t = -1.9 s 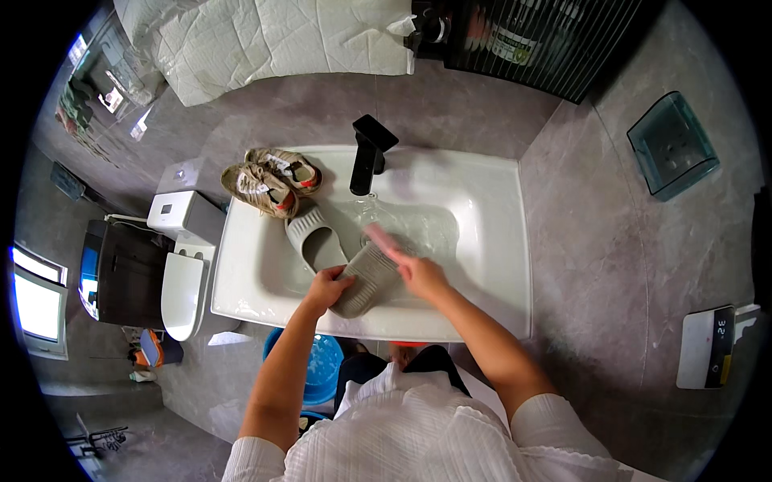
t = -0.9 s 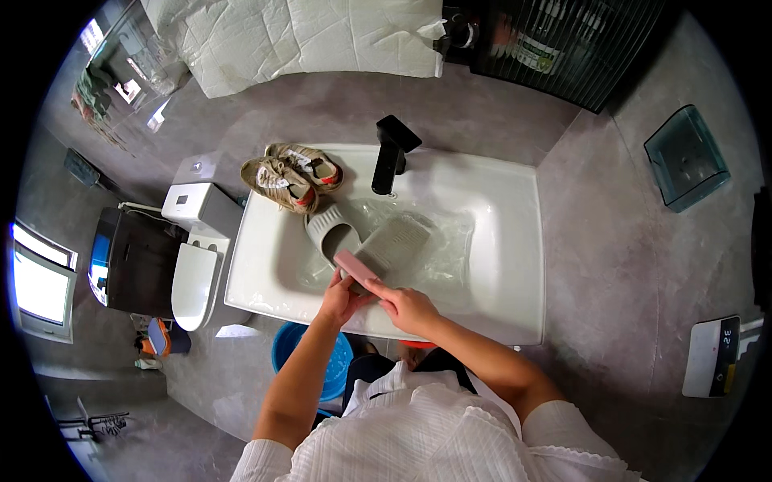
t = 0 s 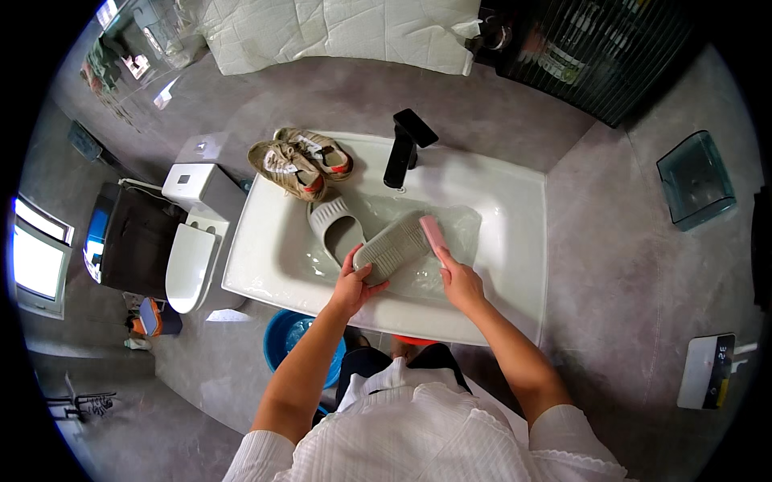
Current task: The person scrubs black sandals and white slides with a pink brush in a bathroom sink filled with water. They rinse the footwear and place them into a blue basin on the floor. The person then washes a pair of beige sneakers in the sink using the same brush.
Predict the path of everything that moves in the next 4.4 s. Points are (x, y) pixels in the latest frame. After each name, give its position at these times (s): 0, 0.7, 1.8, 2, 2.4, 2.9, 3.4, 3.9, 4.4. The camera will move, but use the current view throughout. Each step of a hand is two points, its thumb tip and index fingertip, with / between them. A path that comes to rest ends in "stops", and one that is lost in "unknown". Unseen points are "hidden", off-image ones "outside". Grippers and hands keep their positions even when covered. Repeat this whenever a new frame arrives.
white slide sandal: (393, 248) (395, 250) (411, 244) (405, 248) (401, 252) (423, 240) (432, 245) (475, 268) (492, 265)
pink scrub brush: (435, 240) (412, 254) (369, 256) (441, 224) (429, 237) (471, 243) (464, 260) (501, 221) (524, 249)
left hand: (361, 259)/(363, 244) (340, 247)/(365, 246) (377, 270)/(370, 247) (379, 271)/(375, 246) (375, 263)/(368, 243) (395, 286)/(405, 252) (413, 302)/(422, 275) (459, 295)/(481, 268) (466, 298)/(492, 293)
right hand: (445, 271)/(440, 247) (420, 292)/(408, 272) (406, 277)/(390, 256) (444, 252)/(437, 230) (433, 270)/(427, 246) (461, 275)/(471, 251) (434, 272)/(467, 248) (489, 264)/(516, 230) (512, 285)/(531, 256)

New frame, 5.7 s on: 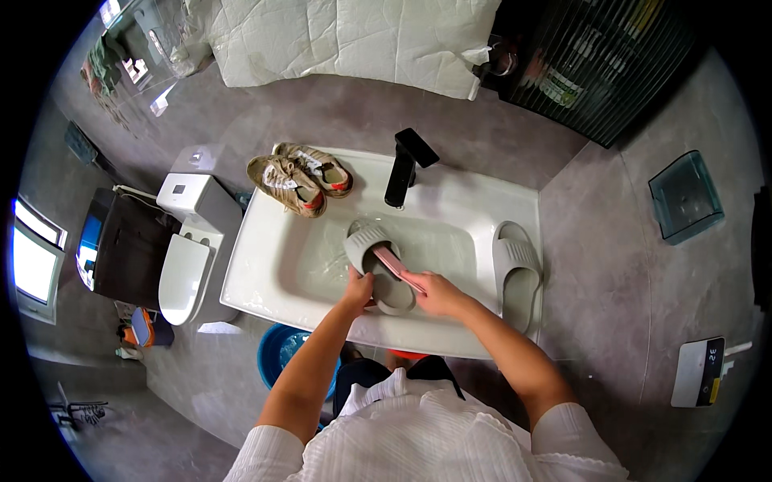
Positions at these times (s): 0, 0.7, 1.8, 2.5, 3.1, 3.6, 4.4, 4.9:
pink scrub brush: (396, 266) (378, 267) (384, 273) (409, 287) (412, 270) (405, 264) (398, 267) (415, 262)
left hand: (375, 276)/(356, 259) (375, 285)/(353, 262) (374, 282)/(364, 259) (377, 279)/(359, 259) (384, 256)/(369, 252) (380, 258)/(381, 242) (377, 257)/(381, 256) (387, 260)/(389, 261)
right hand: (414, 294)/(400, 273) (386, 279)/(376, 262) (393, 298)/(387, 278) (431, 311)/(422, 290) (419, 297)/(415, 281) (418, 302)/(415, 278) (427, 302)/(417, 278) (429, 302)/(425, 279)

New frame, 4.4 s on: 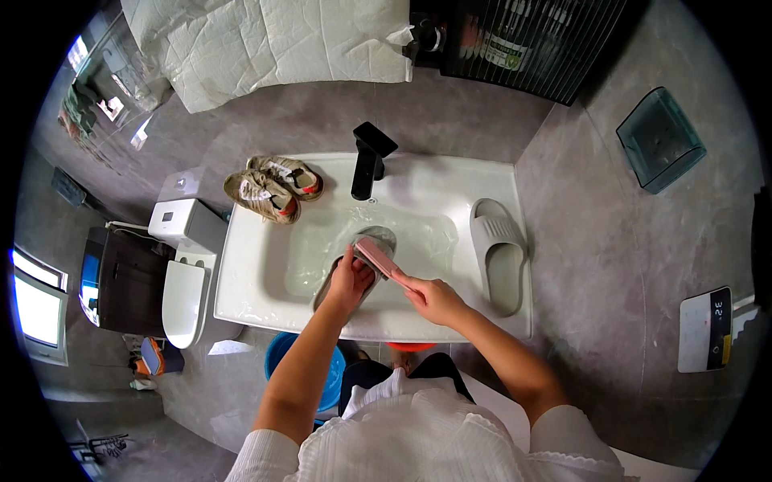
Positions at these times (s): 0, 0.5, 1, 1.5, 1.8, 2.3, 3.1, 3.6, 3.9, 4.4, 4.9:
white slide sandal: (358, 263) (346, 263) (348, 265) (363, 275) (366, 265) (376, 279) (377, 283) (374, 274) (370, 261) (364, 259) (370, 259)
pink scrub brush: (378, 259) (395, 252) (395, 244) (406, 236) (413, 255) (421, 240) (384, 257) (404, 258) (368, 269) (348, 284) (414, 241)
left hand: (359, 252)/(363, 251) (369, 254)/(372, 255) (374, 276)/(381, 265) (370, 272)/(374, 279) (383, 294)/(382, 287) (347, 272)/(354, 266) (362, 285)/(357, 266) (356, 278)/(352, 259) (341, 278)/(347, 265) (312, 268)/(339, 262) (359, 278)/(356, 256)
right hand: (411, 291)/(398, 267) (415, 290)/(408, 267) (410, 284)/(397, 258) (412, 276)/(417, 245) (394, 257)/(420, 258) (403, 258)/(416, 237) (411, 283)/(397, 266) (426, 288)/(416, 268) (398, 302)/(385, 281) (387, 310)/(369, 290) (426, 280)/(423, 256)

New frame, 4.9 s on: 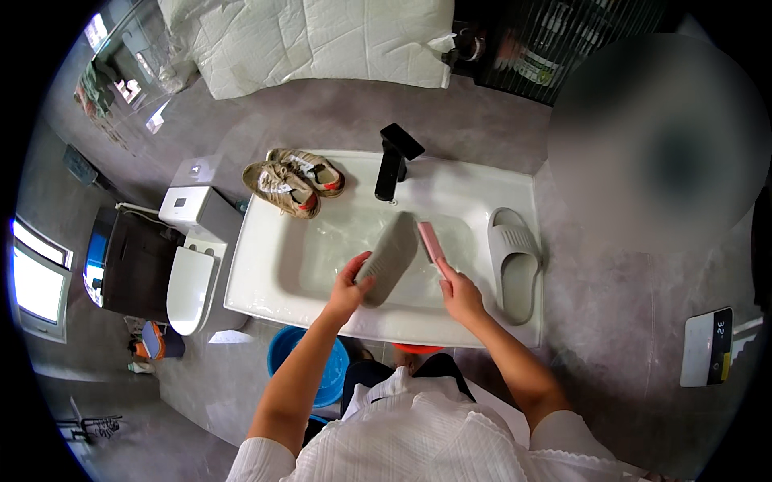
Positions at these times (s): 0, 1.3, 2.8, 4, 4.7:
white slide sandal: (514, 264) (514, 264) (514, 264) (423, 253) (428, 257)
white slide sandal: (387, 259) (403, 251) (377, 249) (362, 251) (359, 257)
pink scrub brush: (432, 245) (457, 258) (490, 236) (525, 253) (525, 253)
left hand: (375, 278)/(374, 256) (394, 263)/(397, 259) (396, 284)/(381, 253) (382, 284)/(360, 259) (380, 284)/(359, 264)
right hand: (441, 284)/(439, 260) (457, 293)/(460, 271) (482, 272)/(496, 251) (432, 297)/(426, 265) (435, 292)/(432, 265)

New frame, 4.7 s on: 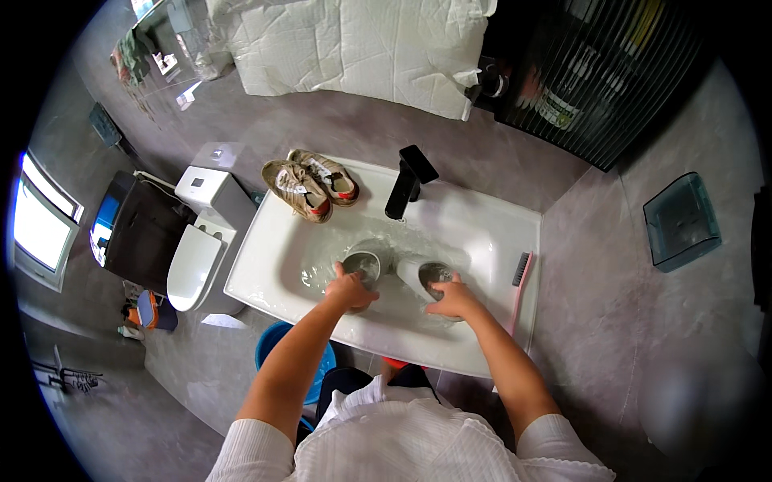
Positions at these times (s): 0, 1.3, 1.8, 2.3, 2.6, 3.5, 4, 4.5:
white slide sandal: (428, 280) (241, 413) (257, 437) (266, 436) (258, 438) (267, 437) stops
white slide sandal: (362, 269) (248, 444) (259, 460) (270, 456) stops
blue plastic basin: (294, 361) (294, 361) (294, 361) (294, 361) (294, 361) (290, 365) (263, 360) (216, 364)
left hand: (378, 298)/(361, 275) (256, 446)/(255, 444) (268, 453)/(267, 461) (291, 452)/(278, 456) (281, 434)/(265, 431) (307, 404)/(297, 412) (283, 405)/(266, 413) (205, 424)/(203, 417)
right hand: (430, 314)/(431, 287) (254, 423)/(254, 411) (267, 446)/(265, 436) (280, 440)/(273, 438) (283, 420)/(278, 412) (322, 355)/(330, 353) (293, 351)/(294, 351) (257, 355)/(262, 350)

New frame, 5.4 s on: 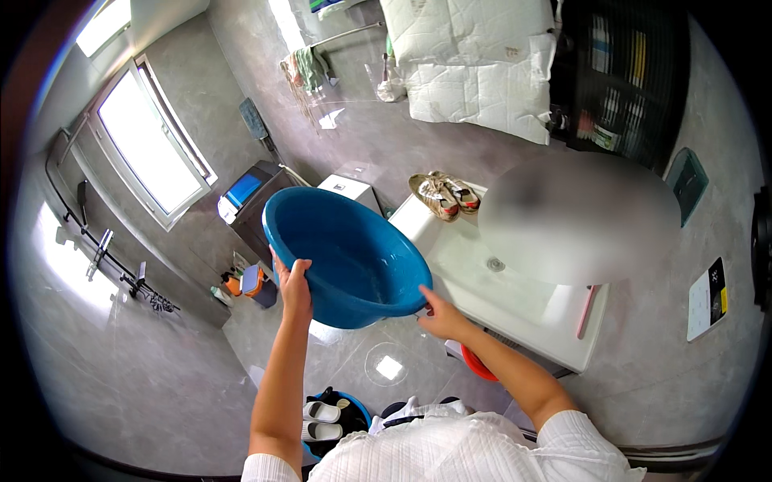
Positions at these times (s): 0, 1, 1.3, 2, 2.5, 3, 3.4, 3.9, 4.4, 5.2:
blue plastic basin: (346, 257) (389, 231) (396, 219) (404, 208) (404, 210) (348, 243) (298, 305) (340, 356) (349, 355) (351, 351)
left hand: (303, 263)/(278, 242) (389, 232)/(359, 195) (401, 231)/(373, 191) (439, 227)/(418, 183) (445, 228)/(424, 184) (333, 291)/(293, 266) (287, 348)/(272, 344) (327, 372)/(318, 375) (345, 376)/(341, 378) (355, 364)/(352, 360)
right hand: (414, 316)/(417, 294) (430, 304)/(436, 296) (430, 306)/(437, 298) (437, 305)/(442, 298) (441, 305)/(445, 299) (416, 314)/(408, 299) (356, 328)/(344, 318) (375, 359)/(369, 355) (388, 365)/(382, 361) (370, 346)/(368, 333)

